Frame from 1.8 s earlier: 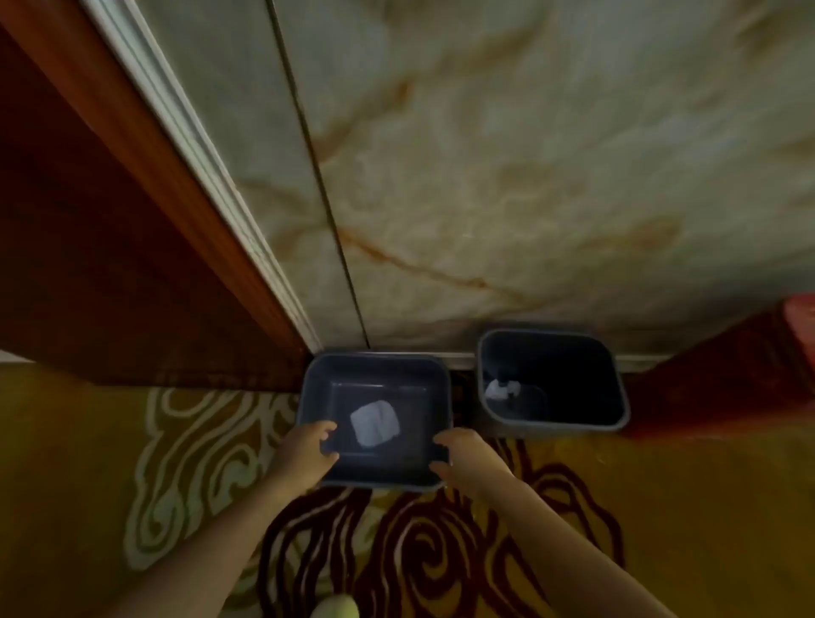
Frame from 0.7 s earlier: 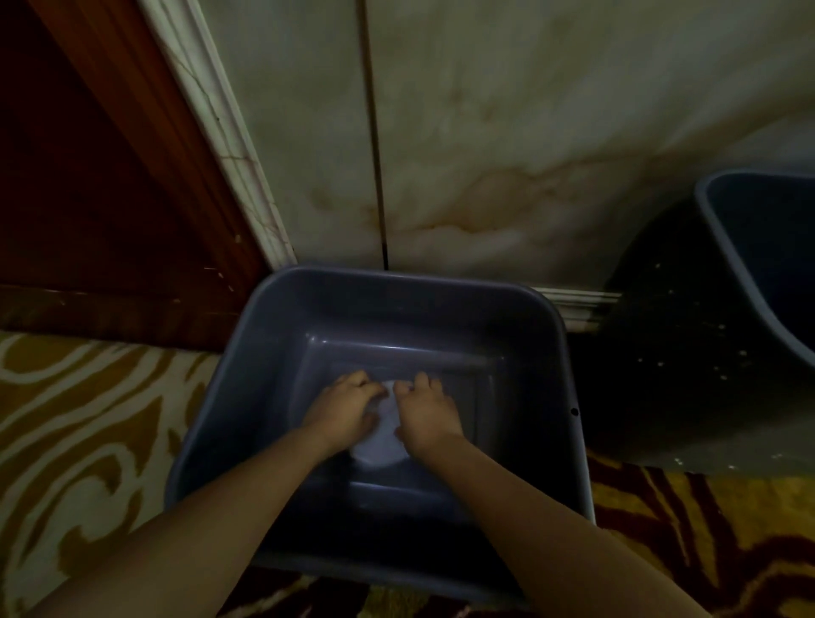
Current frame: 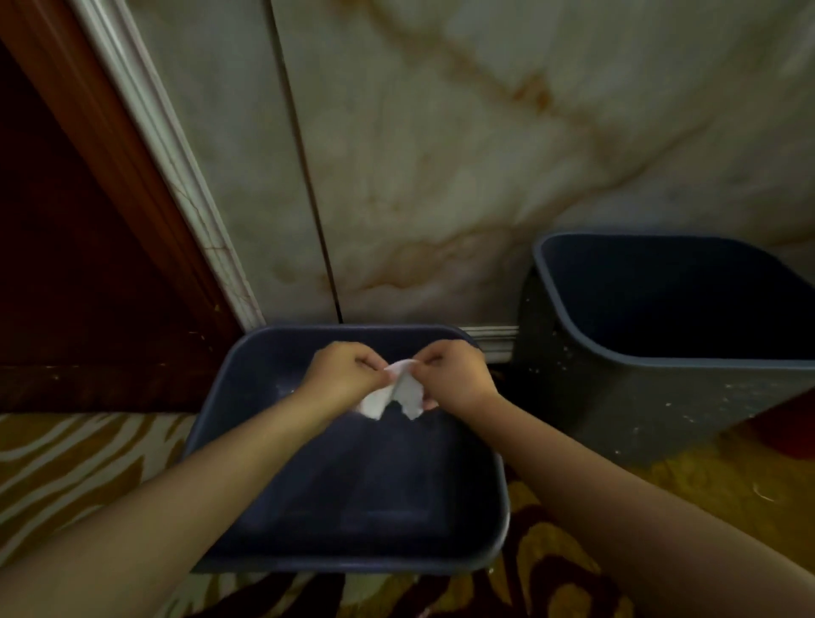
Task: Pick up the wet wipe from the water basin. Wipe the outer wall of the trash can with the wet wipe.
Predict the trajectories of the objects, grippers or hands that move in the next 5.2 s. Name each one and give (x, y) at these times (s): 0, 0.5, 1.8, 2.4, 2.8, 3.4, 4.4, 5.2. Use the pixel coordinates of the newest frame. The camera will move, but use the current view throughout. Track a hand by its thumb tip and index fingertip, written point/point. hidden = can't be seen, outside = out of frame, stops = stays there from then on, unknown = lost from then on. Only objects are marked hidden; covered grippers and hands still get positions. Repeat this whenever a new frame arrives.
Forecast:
white wet wipe: (396, 387) (504, 423) outside outside (805, 358) outside outside outside
gray plastic trash can: (662, 344) (662, 344) (686, 424) (653, 418) (662, 427) (668, 422) (674, 427) (647, 420)
left hand: (392, 372)/(391, 374) (428, 332)/(448, 331) (720, 322)/(748, 354) (646, 342)/(658, 352) (642, 352)/(668, 363) (702, 359)/(706, 358) (733, 367)/(706, 357) outside
right hand: (417, 361)/(409, 373) (486, 371)/(476, 364) (786, 298)/(801, 261) outside (665, 362)/(674, 328) (797, 448)/(809, 423) (731, 519)/(749, 477) outside

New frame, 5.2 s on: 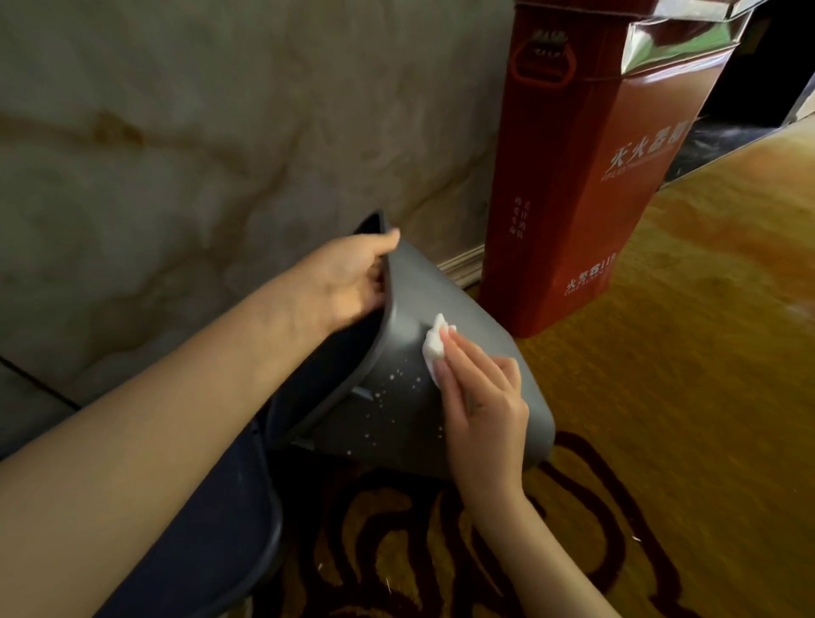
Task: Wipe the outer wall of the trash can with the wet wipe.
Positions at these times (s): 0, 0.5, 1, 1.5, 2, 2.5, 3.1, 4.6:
white wet wipe: (436, 345) (450, 339) (383, 301) (474, 314) (468, 346) (337, 283) (521, 311) (326, 342)
gray plastic trash can: (407, 363) (403, 364) (424, 378) (420, 366) (413, 360) (418, 363) (413, 359) (368, 331)
left hand: (406, 242)/(422, 260) (391, 397)/(387, 275) (363, 286)/(344, 248) (344, 273)/(339, 250) (339, 267)/(343, 242) (326, 271)/(317, 252) (328, 266)/(313, 253) (280, 297)/(312, 294)
right hand: (437, 365)/(444, 328) (456, 344)/(449, 327) (384, 331)/(383, 298) (475, 329)/(475, 305) (465, 379)/(468, 345) (354, 303)/(333, 278) (534, 324)/(523, 311) (328, 374)/(317, 344)

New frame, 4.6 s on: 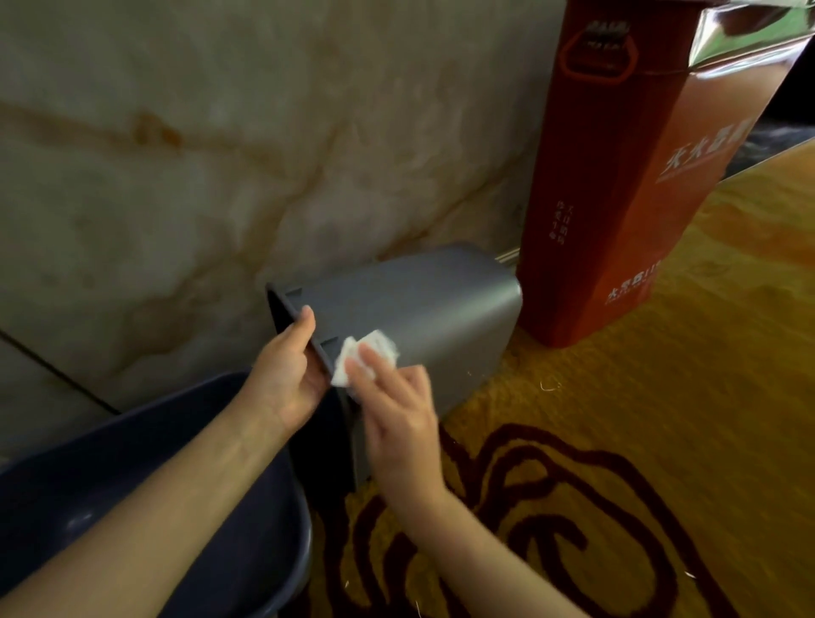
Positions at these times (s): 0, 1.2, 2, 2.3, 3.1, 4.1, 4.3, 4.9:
white wet wipe: (363, 354) (392, 309) (378, 365) (451, 356) (389, 409) (421, 383) (536, 372) (531, 327)
gray plastic trash can: (405, 342) (425, 411) (428, 398) (424, 397) (419, 373) (414, 363) (414, 386) (437, 409)
left hand: (315, 305)/(347, 302) (333, 277)/(361, 297) (323, 256)/(347, 273) (318, 255)/(342, 274) (319, 238)/(334, 252) (369, 331)/(392, 336) (364, 333)/(386, 338) (329, 293)/(354, 308)
right hand: (365, 388)/(353, 356) (400, 349)/(385, 310) (389, 404)/(377, 367) (455, 390)/(449, 357) (401, 440)/(386, 410) (428, 423)/(423, 383) (538, 395)/(534, 372) (542, 343)/(534, 317)

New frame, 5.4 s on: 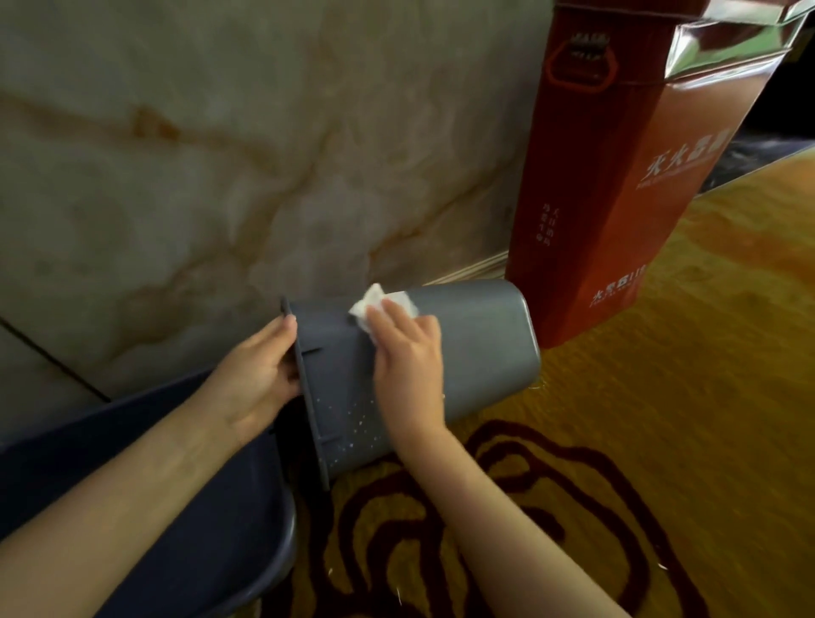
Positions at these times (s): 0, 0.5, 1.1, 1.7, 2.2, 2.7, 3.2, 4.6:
white wet wipe: (378, 306) (459, 282) (330, 353) (476, 324) (445, 335) (443, 317) (527, 305) (510, 368)
gray plastic trash can: (407, 367) (399, 356) (401, 356) (401, 360) (405, 359) (429, 345) (423, 346) (410, 311)
left hand: (299, 317)/(328, 307) (293, 291)/(315, 296) (289, 292)/(312, 303) (304, 244)/(318, 262) (321, 236)/(331, 237) (378, 228)/(399, 233) (390, 258)/(407, 261) (427, 263)/(432, 234)
right hand: (386, 334)/(365, 308) (477, 309)/(462, 285) (335, 387)/(312, 368) (489, 347)/(483, 317) (451, 364)/(454, 332) (447, 353)/(448, 317) (538, 313)/(536, 298) (510, 373)/(511, 358)

